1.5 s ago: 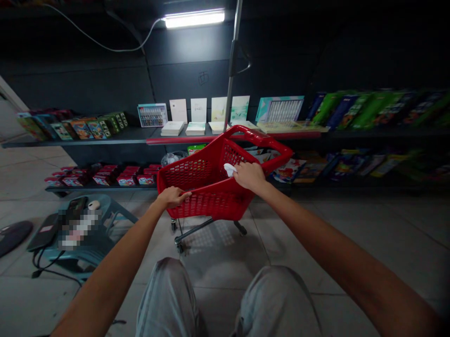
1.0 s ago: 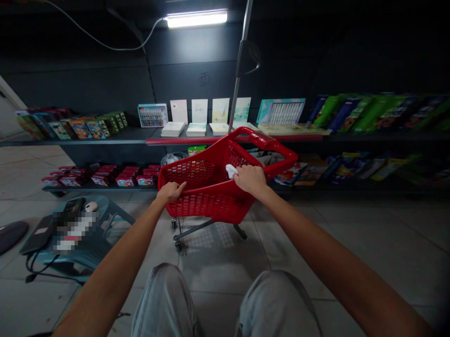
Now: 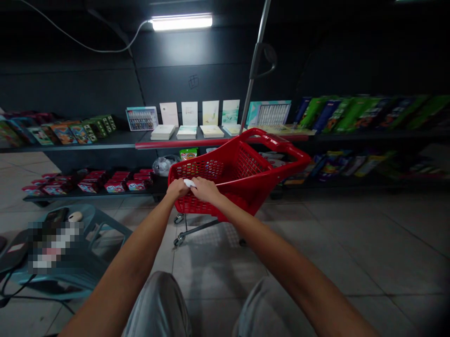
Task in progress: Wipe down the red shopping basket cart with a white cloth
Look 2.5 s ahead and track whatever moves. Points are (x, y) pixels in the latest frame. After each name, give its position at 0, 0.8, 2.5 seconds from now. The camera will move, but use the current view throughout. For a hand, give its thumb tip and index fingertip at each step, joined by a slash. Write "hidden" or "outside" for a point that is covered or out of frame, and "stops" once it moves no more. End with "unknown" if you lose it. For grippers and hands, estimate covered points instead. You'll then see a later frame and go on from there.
white cloth: (189, 183) (224, 175) hidden
right hand: (193, 186)/(193, 184) (223, 171)/(228, 179) unknown

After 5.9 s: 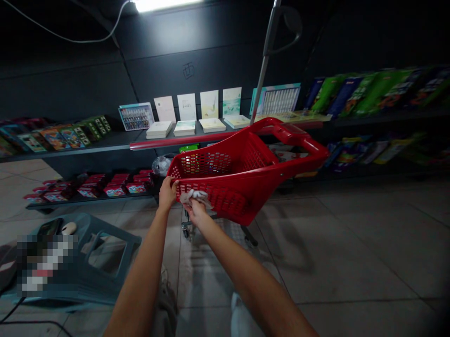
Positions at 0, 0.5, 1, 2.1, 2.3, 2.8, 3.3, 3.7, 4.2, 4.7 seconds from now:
red shopping basket cart: (227, 179) (228, 178) (224, 178) (206, 180) (195, 183) (185, 188) (187, 188) (186, 189) (185, 187) (183, 187)
white cloth: (195, 198) (239, 188) (291, 164) (222, 173) (212, 176) (229, 179) (234, 159) (229, 145) (222, 145) (196, 172)
left hand: (177, 181)/(177, 180) (175, 180)/(176, 178) (173, 180)/(173, 175) (237, 207)/(215, 179) (227, 205)/(202, 181) (213, 205)/(191, 182) (210, 208)/(188, 184) (201, 213)/(179, 188) (192, 216)/(170, 190) (187, 215)/(166, 190)
right hand: (189, 197)/(194, 194) (233, 186)/(240, 186) (277, 175)/(283, 163) (216, 183)/(217, 175) (211, 186)/(207, 180) (232, 182)/(222, 179) (243, 156)/(234, 153) (240, 138)/(234, 136) (228, 140)/(222, 137) (198, 176)/(190, 176)

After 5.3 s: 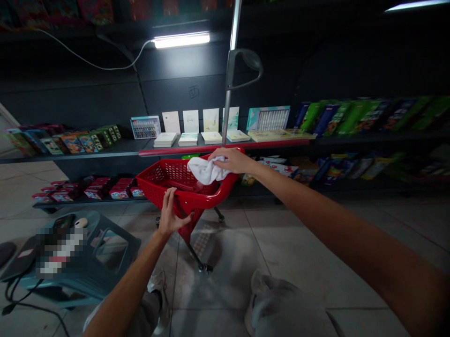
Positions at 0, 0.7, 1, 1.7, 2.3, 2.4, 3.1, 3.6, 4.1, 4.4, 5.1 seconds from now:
red shopping basket cart: (188, 189) (187, 194) (185, 197) (192, 206) (191, 204) (190, 205) (170, 207) (165, 205) (170, 203) (172, 202) (187, 189)
white cloth: (207, 169) (227, 168) (224, 172) (233, 177) (241, 181) (241, 181) (203, 170) (168, 203) (169, 196) (187, 188) (229, 182)
left hand: (191, 212)/(176, 189) (163, 216)/(160, 191) (175, 213)/(184, 196) (190, 209)/(184, 205) (169, 202)/(172, 197) (167, 203)/(171, 196) (118, 193)/(129, 188) (150, 202)/(152, 201) (124, 195)/(124, 209) (121, 187)/(122, 200) (133, 174)/(135, 178)
right hand: (217, 162)/(209, 163) (231, 161)/(230, 167) (229, 165)/(230, 173) unknown

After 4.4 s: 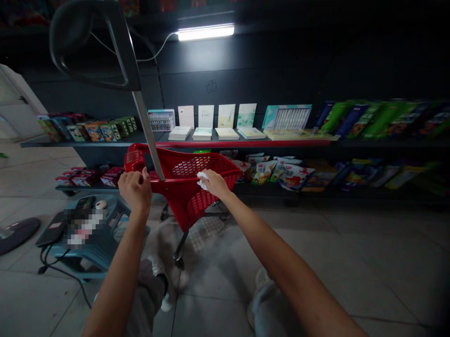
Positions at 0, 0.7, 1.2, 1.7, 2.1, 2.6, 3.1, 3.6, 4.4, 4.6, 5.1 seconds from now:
red shopping basket cart: (190, 189) (203, 179) (206, 179) (207, 178) (207, 178) (210, 176) stops
white cloth: (202, 179) (243, 176) (231, 176) (207, 176) (234, 175) (236, 182) (201, 181) (201, 184) (254, 175) (240, 181) (187, 200)
left hand: (145, 171)/(145, 182) (155, 160)/(156, 164) (169, 164)/(160, 157) unknown
right hand: (201, 177)/(201, 176) (242, 173)/(242, 172) (229, 172)/(231, 172) (206, 171)/(203, 170) (234, 172)/(231, 169) (241, 179)/(245, 177) (196, 193)/(196, 180) (199, 195)/(198, 183) (252, 183)/(256, 177) (233, 183)/(236, 180) (193, 202)/(187, 199)

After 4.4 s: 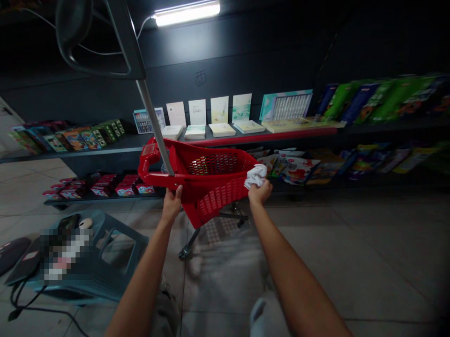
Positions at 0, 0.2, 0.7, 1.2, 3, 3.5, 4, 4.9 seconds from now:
white cloth: (255, 176) (240, 185) (180, 213) (201, 212) (248, 188) hidden hidden (236, 172)
left hand: (181, 186)/(177, 180) (182, 186)/(179, 181) (178, 187)/(180, 184) (180, 187)/(178, 182) (179, 188)/(179, 182) (179, 187)/(179, 181) (180, 188)/(178, 183) (162, 190)/(161, 184)
right hand: (253, 185)/(258, 178) (231, 188)/(235, 183) (188, 215)/(181, 211) (212, 212)/(204, 209) (243, 191)/(247, 187) unknown

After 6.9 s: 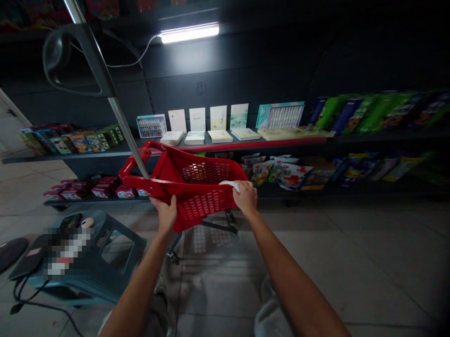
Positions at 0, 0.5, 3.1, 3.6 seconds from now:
red shopping basket cart: (193, 188) (189, 193) (181, 199) (179, 199)
white cloth: (231, 185) (236, 201) hidden (246, 204)
right hand: (235, 188)/(234, 184) (240, 193)/(242, 198) unknown

